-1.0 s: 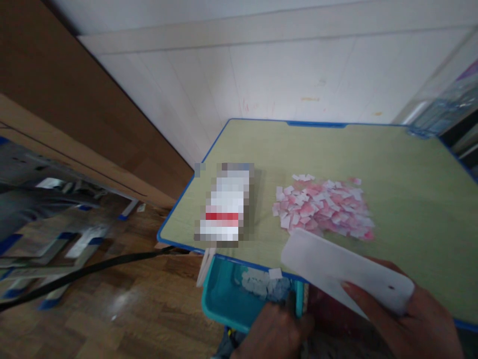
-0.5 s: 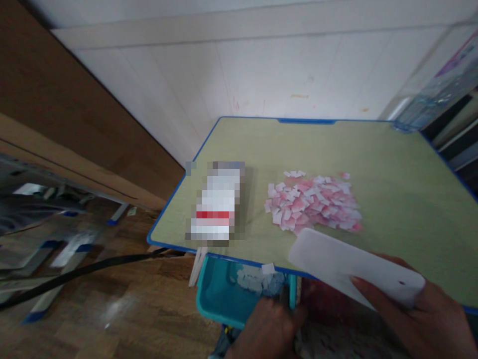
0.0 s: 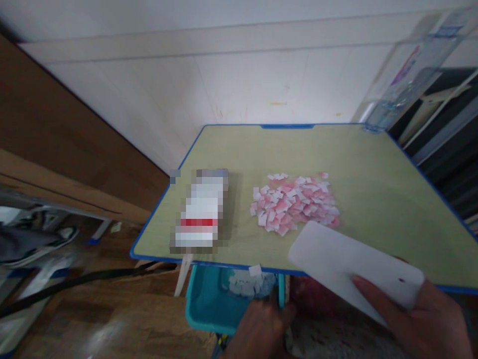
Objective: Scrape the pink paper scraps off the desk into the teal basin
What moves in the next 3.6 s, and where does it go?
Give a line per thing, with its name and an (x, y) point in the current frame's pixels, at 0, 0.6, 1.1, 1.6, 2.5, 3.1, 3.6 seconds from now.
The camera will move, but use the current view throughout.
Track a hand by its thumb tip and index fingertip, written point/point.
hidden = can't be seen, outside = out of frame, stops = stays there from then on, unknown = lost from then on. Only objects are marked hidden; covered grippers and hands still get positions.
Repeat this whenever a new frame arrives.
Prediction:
white plastic scraper: (354, 269) (361, 268) (306, 277) (382, 279) hidden (396, 274) (409, 292)
left hand: outside/(292, 318) outside/(290, 321) outside/(301, 304) outside/(288, 321) outside/(290, 312) (289, 358)/(290, 309) outside/(291, 312)
right hand: (366, 274)/(364, 264) (367, 268)/(377, 265) (316, 274)/(318, 265) (388, 285)/(393, 278) unknown

